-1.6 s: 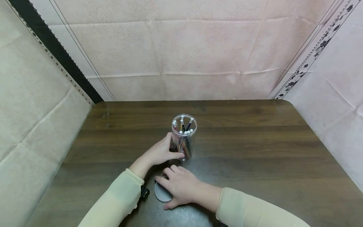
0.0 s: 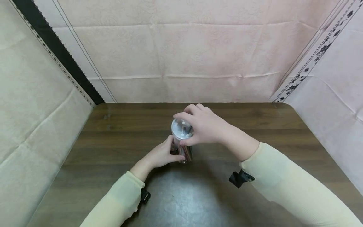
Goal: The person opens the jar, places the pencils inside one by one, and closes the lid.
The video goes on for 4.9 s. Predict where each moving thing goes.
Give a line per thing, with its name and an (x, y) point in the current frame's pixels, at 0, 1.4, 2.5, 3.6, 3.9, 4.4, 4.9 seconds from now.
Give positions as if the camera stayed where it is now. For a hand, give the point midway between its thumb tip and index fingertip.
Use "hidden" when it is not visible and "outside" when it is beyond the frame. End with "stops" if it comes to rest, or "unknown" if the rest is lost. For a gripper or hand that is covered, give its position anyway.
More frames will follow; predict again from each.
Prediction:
round clear plastic lid: (183, 127) (187, 130) (192, 133) (197, 133) stops
clear jar of pencils: (183, 146) (187, 147) (190, 152) (195, 151) stops
left hand: (180, 148) (185, 145) (193, 146) (199, 150) (196, 148) (197, 144) (197, 139)
right hand: (176, 131) (183, 133) (186, 137) (184, 135) (183, 141) (186, 135) (186, 135)

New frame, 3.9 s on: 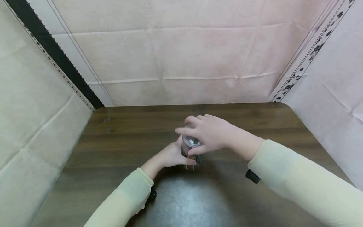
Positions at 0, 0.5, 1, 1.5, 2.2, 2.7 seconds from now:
left hand: (194, 149) (195, 144) (195, 139) (194, 138) (197, 140) (198, 140)
right hand: (181, 142) (184, 136) (184, 135) (183, 133) (184, 133) (186, 134)

